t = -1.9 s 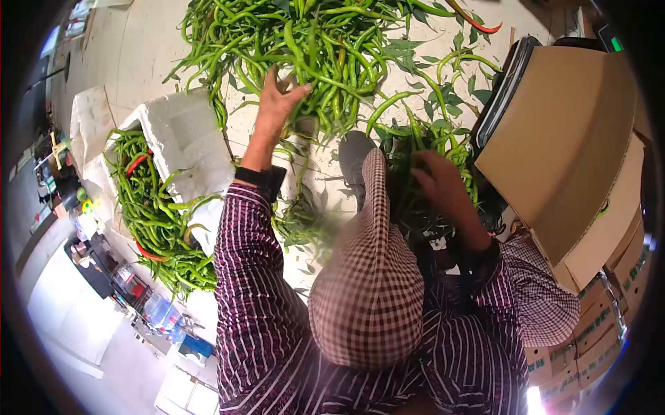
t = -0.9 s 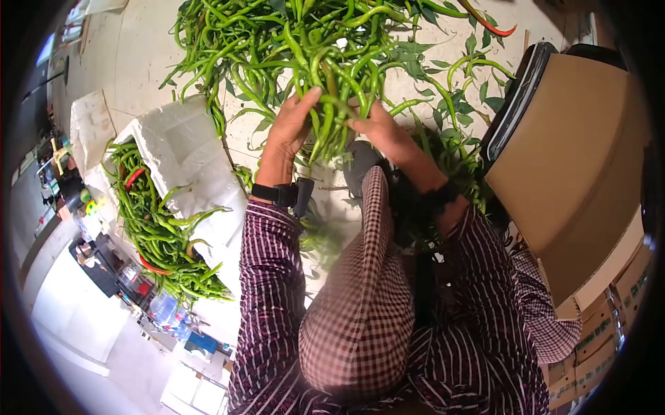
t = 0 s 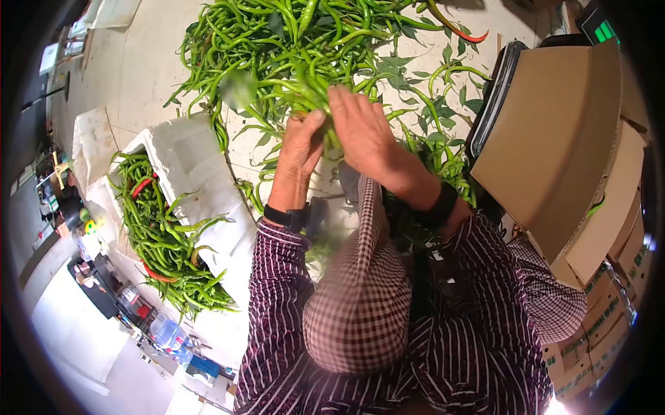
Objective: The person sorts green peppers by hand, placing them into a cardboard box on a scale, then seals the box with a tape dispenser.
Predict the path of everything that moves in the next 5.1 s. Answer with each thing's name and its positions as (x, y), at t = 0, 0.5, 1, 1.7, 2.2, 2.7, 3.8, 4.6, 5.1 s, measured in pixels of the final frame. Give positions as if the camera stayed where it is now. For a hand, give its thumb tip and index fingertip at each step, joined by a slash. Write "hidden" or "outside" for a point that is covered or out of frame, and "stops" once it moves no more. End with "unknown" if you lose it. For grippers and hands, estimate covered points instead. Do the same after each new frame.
bunch of long green peppers: (306, 95) (263, 110) (183, 178) outside (481, 366) (492, 353) (514, 347) (511, 310) (491, 329)
pair of long green peppers: hidden hidden hidden (580, 362) (583, 347) (610, 303) hidden hidden hidden
small bunch of green peppers: hidden hidden hidden hidden hidden hidden hidden (524, 267) (550, 279)
orange-tinged green pepper: hidden (342, 132) (377, 225) (484, 335) (507, 360) (511, 356) hidden hidden hidden
left hand: (327, 114)/(321, 86) (233, 115)/(254, 77) (84, 253)/(108, 128) outside (431, 410)/(513, 371) (468, 401)/(518, 355) (501, 345)/(533, 280) (515, 311)/(531, 276) (498, 332)/(507, 297)
right hand: (344, 125)/(336, 89) (439, 122)/(429, 101) (431, 292)/(465, 280) (528, 387)/(537, 369) (578, 363)/(578, 343) (609, 315)/(607, 291) (512, 368)/(533, 331) (505, 325)/(520, 273) (552, 321)/(553, 278)

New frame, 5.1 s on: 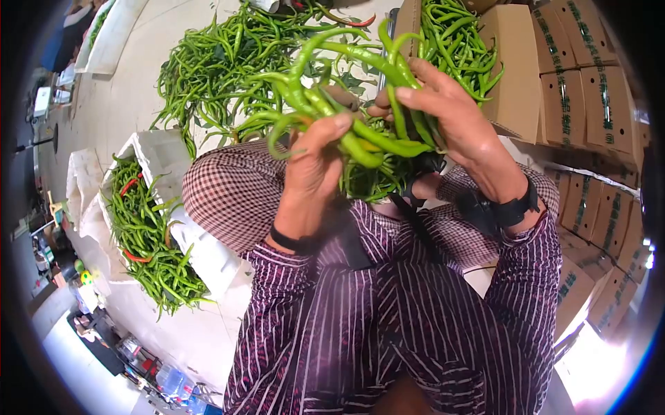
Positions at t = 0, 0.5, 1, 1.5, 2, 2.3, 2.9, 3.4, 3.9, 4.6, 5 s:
bunch of long green peppers: (322, 109) (325, 132) (338, 132) (337, 110) (341, 116) (350, 116) (346, 111) (342, 125) (330, 118) (362, 131) (368, 131)
small bunch of green peppers: (403, 88) (526, 66) (483, 41) hidden hidden hidden hidden hidden hidden hidden hidden
curved green pepper: hidden hidden hidden (368, 128) (414, 91) (459, 102) hidden hidden hidden hidden hidden
orange-tinged green pepper: hidden (381, 170) (391, 163) (387, 154) (384, 146) (388, 152) (380, 147) (363, 130) (428, 104) (432, 116) (428, 128)
left hand: (342, 119)/(340, 97) (299, 136)/(311, 107) (312, 126)/(329, 87) (353, 109)/(358, 85) (351, 104)/(357, 85) (350, 105)/(361, 85) (365, 107)/(365, 84) (362, 112)/(364, 95) (354, 107)/(333, 78) (416, 156)/(411, 145) (414, 163)/(412, 149)
right hand: (402, 90)/(388, 75) (544, 70)/(495, 38) (508, 12)/(501, 17) (378, 161)/(379, 126) (433, 92)/(401, 96) (469, 71)/(431, 66) (383, 157)/(392, 138) (399, 149)/(392, 128) (458, 97)/(428, 87) (451, 125)/(415, 102) (457, 165)/(425, 120)

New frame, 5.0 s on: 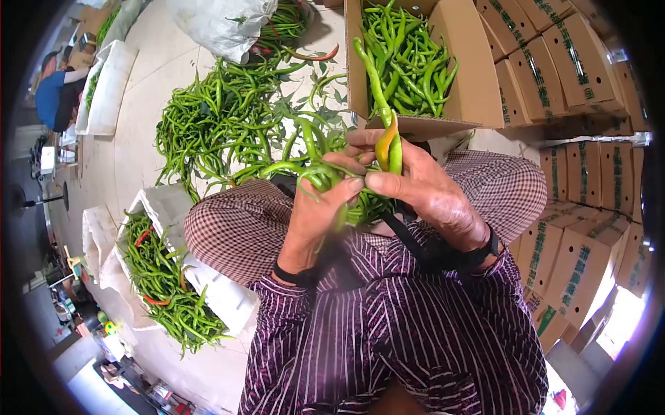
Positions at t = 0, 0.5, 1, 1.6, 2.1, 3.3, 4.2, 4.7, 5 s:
bunch of long green peppers: (315, 161) (329, 176) (198, 190) (165, 172) (251, 141) (149, 130) (286, 92) (314, 120) (294, 114)
orange-tinged green pepper: (388, 143) (403, 145) (475, 63) (419, 78) stops
left hand: (362, 180)/(360, 167) (377, 197)/(369, 180) (226, 178)/(201, 136) (174, 157)/(166, 151) (268, 156)/(254, 139) (169, 116)/(154, 95) (281, 73)/(311, 27) (326, 98)/(329, 55) (318, 101)/(301, 56)
right hand: (375, 173)/(357, 139) (394, 145)/(374, 135) (475, 28)/(450, 25) (340, 153)/(340, 149) (323, 131)/(325, 125) (320, 102)/(304, 100) (413, 73)/(398, 72) (357, 182)/(359, 164) (398, 145)/(393, 134)

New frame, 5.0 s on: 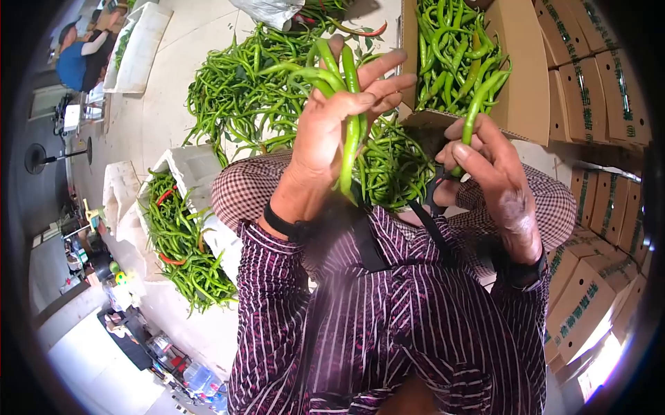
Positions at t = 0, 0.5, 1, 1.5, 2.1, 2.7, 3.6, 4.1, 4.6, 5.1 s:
bunch of long green peppers: (343, 99) (381, 93) (372, 108) (400, 126) (423, 130) (415, 99) (413, 83) (589, 72) (477, 5) hidden
left hand: (372, 89)/(356, 36) (409, 108)/(409, 75) (368, 96)/(369, 76) (273, 67)/(310, 52) (375, 113)/(376, 106) (399, 134)/(386, 117) (382, 90)/(394, 79) (462, 167)/(465, 131) (428, 113)/(431, 97) (430, 94)/(439, 92)
right hand: (450, 152)/(444, 135) (391, 141)/(388, 104) (380, 139)/(387, 113) (405, 144)/(390, 121) (433, 115)/(407, 98) (424, 104)/(410, 84) (427, 116)/(414, 89) (570, 74)/(561, 74) (500, 18)/(498, 16) (546, 42)/(535, 42)

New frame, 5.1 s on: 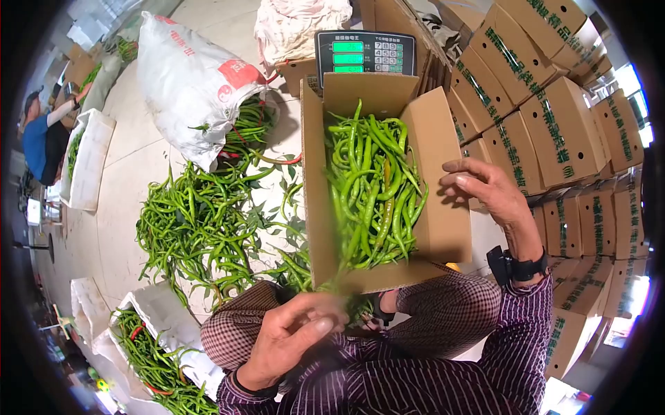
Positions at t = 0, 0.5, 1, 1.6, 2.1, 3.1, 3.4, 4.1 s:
heap of thin green peppers: (306, 272) (306, 272) (306, 272) (306, 272) (306, 272) (337, 283) (334, 283) (291, 305)
left hand: (327, 321)/(338, 306) (327, 311)/(337, 296) (202, 266)/(206, 248) (300, 264)/(290, 247) (274, 291)/(263, 273) (330, 286)/(317, 258) (332, 285)/(322, 264) (279, 310)/(278, 285)
right hand: (458, 176)/(447, 170) (477, 173)/(467, 169) (478, 190)/(471, 184) (438, 235)/(439, 236) (453, 304)/(456, 288) (358, 287)/(347, 289) (346, 287)/(337, 286) (288, 325)/(274, 316)

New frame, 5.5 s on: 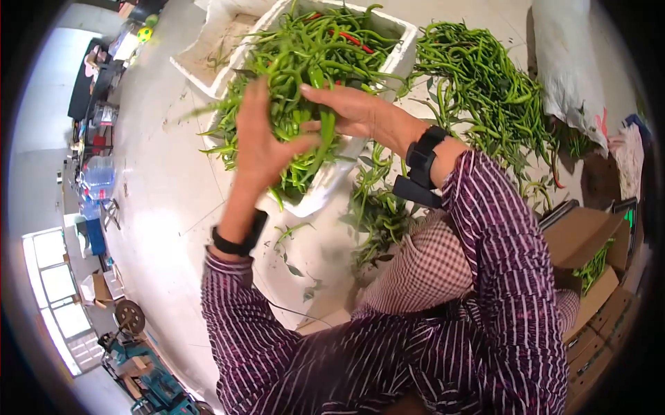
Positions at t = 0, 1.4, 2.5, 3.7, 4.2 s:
heap of thin green peppers: (296, 109) (325, 76) stops
left hand: (309, 127)/(266, 76) (412, 157)/(422, 139) (404, 208)/(406, 193) (483, 156)/(488, 144) (518, 147)/(516, 142)
right hand: (302, 87)/(292, 94) (485, 241)/(484, 240) (491, 260)/(488, 254) (477, 242)/(476, 240) (501, 237)/(500, 236)

